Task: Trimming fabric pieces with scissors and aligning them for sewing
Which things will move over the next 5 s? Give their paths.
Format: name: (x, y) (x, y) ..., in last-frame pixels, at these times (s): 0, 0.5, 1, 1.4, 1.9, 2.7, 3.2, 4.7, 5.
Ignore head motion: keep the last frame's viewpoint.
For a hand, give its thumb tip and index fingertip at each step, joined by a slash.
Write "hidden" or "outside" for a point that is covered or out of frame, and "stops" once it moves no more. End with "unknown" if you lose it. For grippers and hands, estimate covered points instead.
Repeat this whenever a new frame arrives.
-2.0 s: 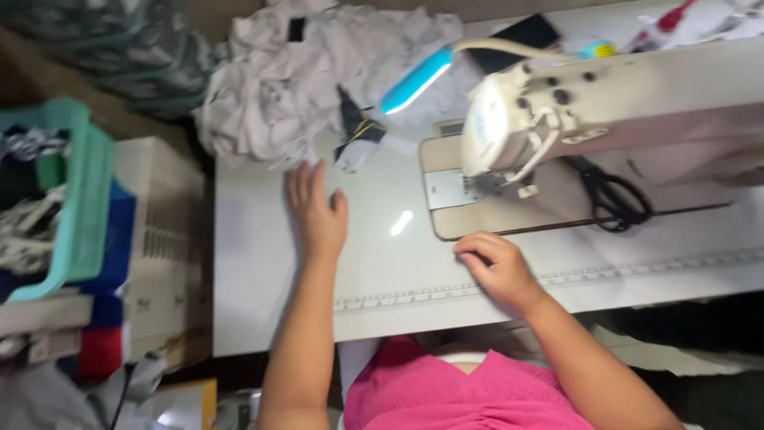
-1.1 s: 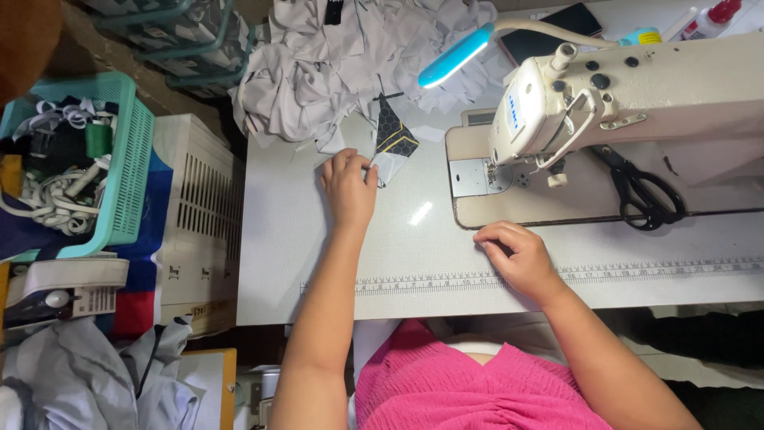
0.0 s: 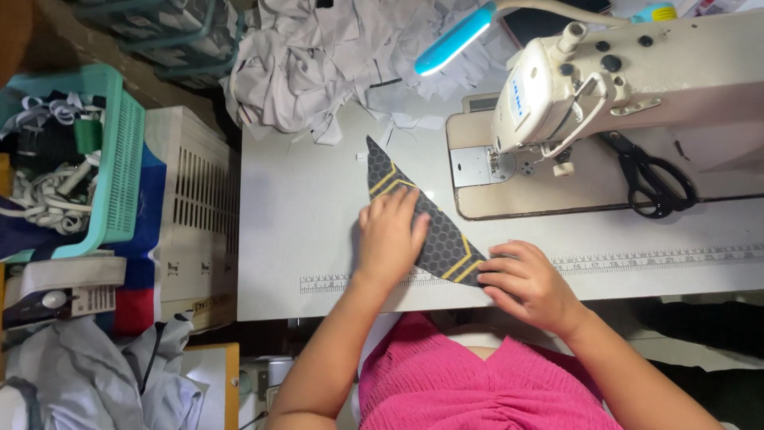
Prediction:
black hexagon-patterned fabric piece with yellow lines: (420, 227) (424, 220) (428, 218) (434, 225) (436, 240) (425, 252) (432, 250) stops
left hand: (426, 217)/(417, 190) (359, 144)/(352, 117) (402, 172)/(389, 146) (421, 195)/(407, 162) (409, 227)/(409, 214) (405, 242)/(403, 217) (417, 252)/(422, 231) stops
right hand: (485, 289)/(480, 278) (487, 280)/(483, 269) (484, 285)/(482, 268) (490, 277)/(485, 267) (527, 255)/(520, 245) (506, 257)/(503, 239) (510, 257)/(506, 241) stops

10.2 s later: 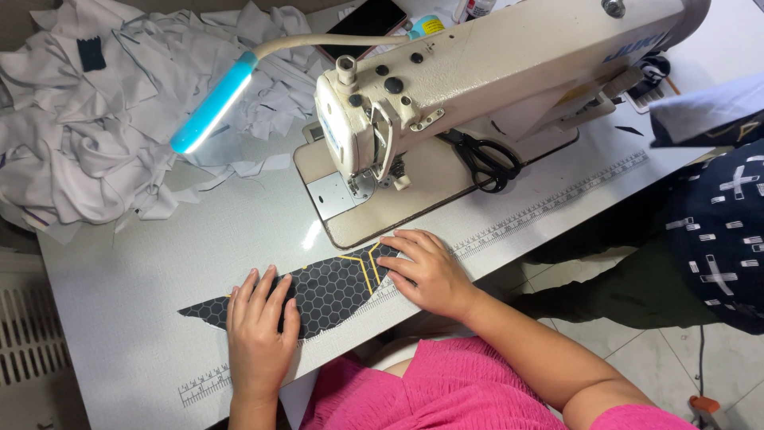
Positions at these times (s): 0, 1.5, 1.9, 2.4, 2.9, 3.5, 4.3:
black hexagon-patterned fabric piece with yellow lines: (312, 296) (304, 297) (314, 298) (339, 291) stops
left hand: (289, 301)/(289, 279) (295, 300)/(287, 273) (342, 316)/(303, 273) (367, 315)/(330, 266) (366, 339)/(360, 288) (370, 338)/(357, 283) (374, 339)/(359, 282)
right hand: (388, 271)/(380, 262) (387, 260)/(377, 247) (356, 349)/(327, 287) (382, 331)/(356, 263) (384, 309)/(367, 256) (375, 295)/(363, 248) (376, 294)/(366, 250)

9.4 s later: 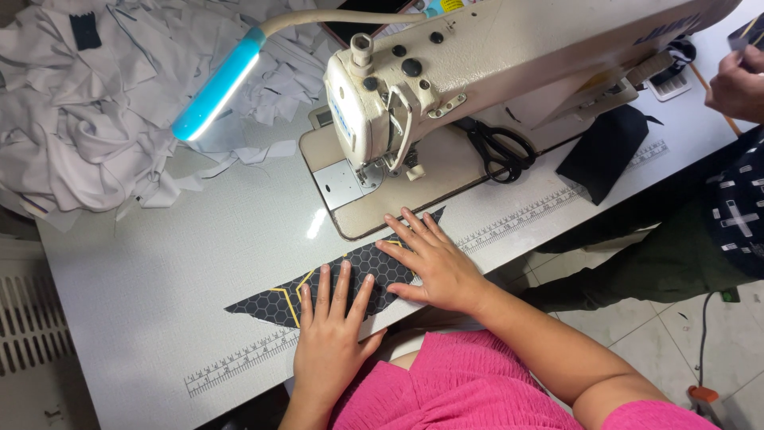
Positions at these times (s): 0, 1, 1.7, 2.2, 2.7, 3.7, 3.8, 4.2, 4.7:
black hexagon-patterned fabric piece with yellow lines: (346, 284) (345, 285) (344, 284) (350, 282) (348, 281) (294, 303) (295, 304) (291, 312) (234, 322)
black scissors: (488, 143) (488, 143) (488, 143) (488, 143) (488, 143) (483, 166) (487, 176) (499, 265) (431, 302)
left hand: (385, 331)/(372, 276) (384, 332)/(372, 276) (381, 332)/(367, 276) (375, 323)/(339, 270) (372, 323)/(336, 270) (327, 331)/(279, 288) (344, 319)/(306, 273) (368, 305)/(345, 261) (321, 303)/(287, 258)
right hand: (388, 288)/(377, 242) (387, 288)/(375, 242) (385, 287)/(373, 245) (389, 313)/(372, 258) (407, 300)/(388, 236) (501, 206)/(501, 161) (501, 218)/(501, 172) (533, 308)/(506, 258) (471, 347)/(440, 299)

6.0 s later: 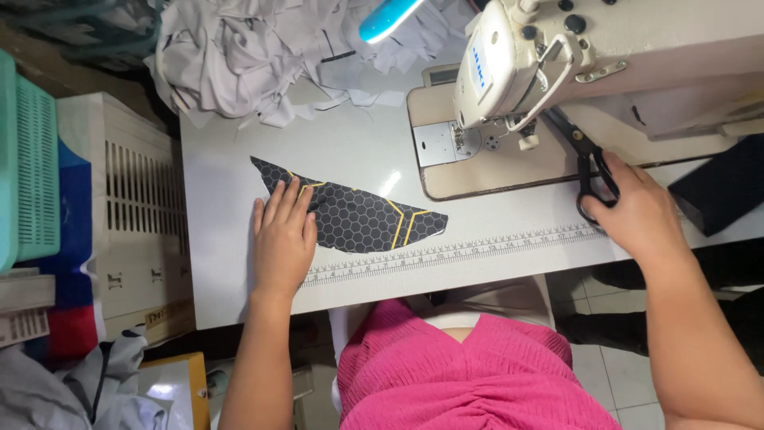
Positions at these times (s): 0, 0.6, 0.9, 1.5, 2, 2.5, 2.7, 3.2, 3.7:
black hexagon-patterned fabric piece with yellow lines: (346, 216) (347, 218) (348, 217) (357, 220) (390, 235) (390, 229) stops
left hand: (311, 215)/(311, 189) (298, 219)/(315, 197) (295, 218)/(313, 197) (304, 214)/(308, 207) (325, 222)/(324, 206) (365, 241)/(369, 222) (370, 253)/(373, 221) (386, 255)/(390, 219) (384, 254)/(383, 217)
right hand: (587, 202)/(607, 152) (436, 231)/(434, 224) (422, 234)/(430, 215) (433, 228)/(435, 225) (470, 220)/(466, 214) (453, 224)/(458, 212) (455, 219)/(459, 217) (451, 218)/(454, 210) (444, 219)/(447, 207)

